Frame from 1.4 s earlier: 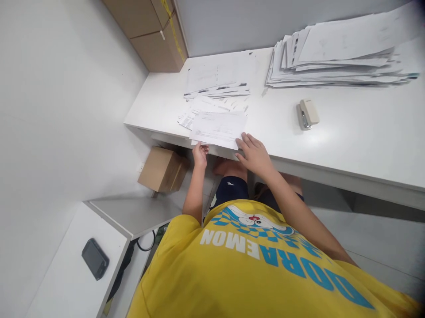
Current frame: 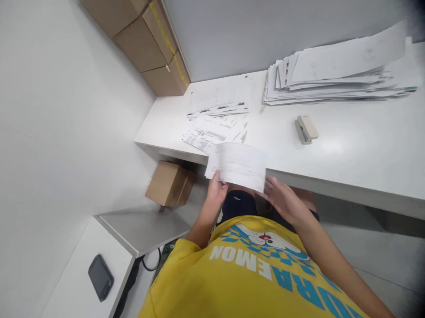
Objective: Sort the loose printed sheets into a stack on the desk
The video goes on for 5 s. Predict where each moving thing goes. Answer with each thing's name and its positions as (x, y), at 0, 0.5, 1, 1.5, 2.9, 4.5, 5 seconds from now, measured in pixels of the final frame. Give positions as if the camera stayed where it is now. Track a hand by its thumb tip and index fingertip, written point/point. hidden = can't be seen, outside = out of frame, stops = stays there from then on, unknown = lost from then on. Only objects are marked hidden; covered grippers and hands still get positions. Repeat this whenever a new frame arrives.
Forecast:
white sheets with faint print: (237, 166) (284, 163) (318, 162) (340, 151) (350, 27) (342, 56) (342, 56)
printed sheets with grey table: (207, 135) (207, 135) (207, 135) (207, 135) (207, 135) (207, 135) (199, 137)
beige stapler: (306, 129) (306, 129) (306, 129) (306, 129) (303, 119) (308, 123) (307, 128)
left hand: (220, 168)/(222, 170) (246, 154)/(239, 144) (279, 145)/(278, 132) (288, 136)/(290, 129) (309, 143)/(322, 138) (310, 143)/(319, 144) (231, 157)/(223, 145)
right hand: (270, 178)/(258, 176) (308, 172)/(307, 166) (356, 165)/(350, 160) (382, 156)/(377, 148) (412, 21)/(405, 14) unknown

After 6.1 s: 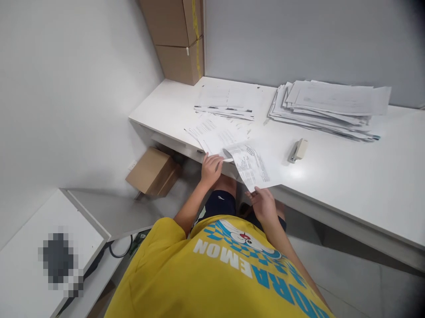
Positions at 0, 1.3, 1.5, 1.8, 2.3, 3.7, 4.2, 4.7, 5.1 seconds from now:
printed sheets with grey table: (250, 165) (279, 152) (275, 158) (284, 157) (304, 178) outside (345, 92) stops
beige stapler: (298, 150) (298, 150) (298, 150) (298, 150) (298, 150) (301, 140) (300, 146) stops
left hand: (221, 159)/(223, 160) (244, 130)/(237, 117) (250, 135)/(247, 121) (250, 142)/(248, 131) (261, 157)/(263, 143) (288, 155)/(300, 142) (291, 159)/(302, 141) (288, 165)/(305, 152) (230, 154)/(227, 140)
right hand: (255, 186)/(255, 187) (296, 164)/(294, 160) (296, 167)/(296, 169) (304, 169)/(301, 166) (322, 191)/(318, 191) outside (375, 94)/(382, 90) unknown

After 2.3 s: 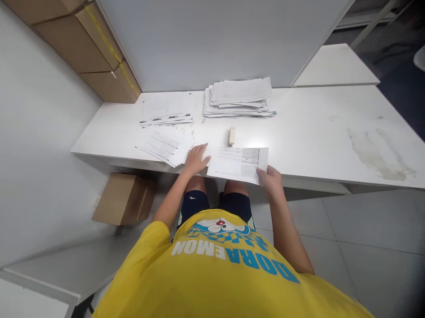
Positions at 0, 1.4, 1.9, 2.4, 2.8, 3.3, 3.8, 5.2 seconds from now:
printed sheets with grey table: (238, 163) (286, 108) (245, 90) stops
text sheet with blank cover sheet: (161, 146) (161, 146) (161, 146) (161, 146) (159, 149) (187, 154) (210, 165) (216, 166)
left hand: (208, 155)/(206, 143) (226, 147)/(230, 135) (229, 150)/(231, 134) (228, 155)/(236, 142) (185, 161)/(178, 150) (190, 172)/(195, 166) (173, 168)/(179, 160) (176, 158)/(180, 150)
right hand: (256, 168)/(256, 168) (303, 122)/(301, 120) (263, 88)/(266, 85) unknown

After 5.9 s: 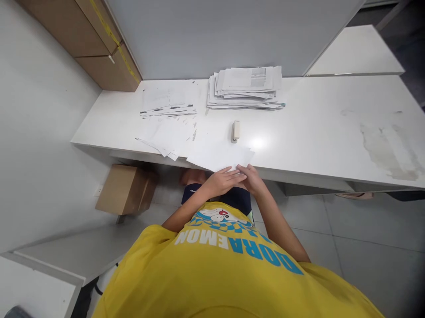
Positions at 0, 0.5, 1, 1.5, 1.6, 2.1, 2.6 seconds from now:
text sheet with blank cover sheet: (220, 158) (228, 143) (230, 149) (243, 159) (245, 158) (246, 156) (253, 155)
left hand: (233, 180)/(244, 176) (198, 140)/(199, 134) (202, 140)/(201, 139) (216, 145)/(213, 133) (216, 145)/(216, 135) (219, 143)/(222, 133) (227, 144)/(228, 129)
right hand: (236, 165)/(236, 164) (246, 153)/(247, 148) (249, 155)/(249, 146) (261, 161)/(261, 157) (263, 161)/(262, 158) (266, 156)/(264, 157) (272, 156)/(270, 157)

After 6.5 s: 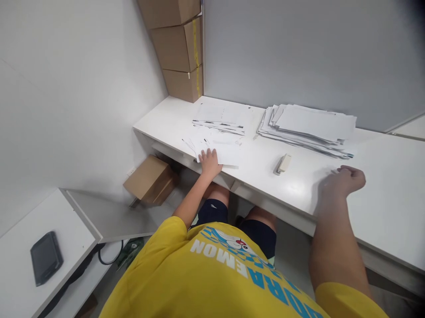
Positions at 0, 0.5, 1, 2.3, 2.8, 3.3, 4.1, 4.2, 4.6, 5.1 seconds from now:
sheets with dense text: (219, 150) (224, 151) (252, 153) (258, 184) (260, 193) (299, 173) (301, 190) (304, 193) (310, 195) (320, 199)
beige stapler: (283, 164) (283, 164) (283, 164) (283, 164) (283, 164) (283, 164) (283, 164) (289, 157) (286, 156) (284, 157)
left hand: (220, 164)/(217, 150) (214, 165)/(220, 157) (224, 166)/(224, 162) (234, 185)/(235, 185) (237, 189)/(238, 191) (258, 165)/(261, 156) (273, 161)/(284, 148) (275, 162)/(289, 154) (272, 166)/(282, 168) (274, 171)/(283, 173)

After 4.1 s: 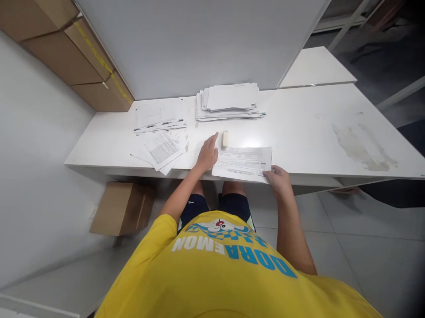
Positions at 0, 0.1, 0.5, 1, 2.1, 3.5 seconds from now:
sheets with dense text: (242, 163) (245, 164) (249, 165) (255, 166) (229, 105) (229, 105)
printed form with shaded block: (162, 149) (162, 149) (162, 149) (162, 149) (162, 149) (197, 162)
beige stapler: (224, 139) (225, 139) (224, 139) (223, 140) (226, 146) (223, 148)
left hand: (216, 147)/(219, 133) (218, 147)/(225, 136) (218, 150)/(226, 149) (222, 154)/(229, 152) (231, 154)/(234, 144) (184, 180)/(191, 171)
right hand: (263, 171)/(264, 169) (266, 172)/(266, 170) (270, 173)/(271, 170) (280, 172)/(283, 169) unknown

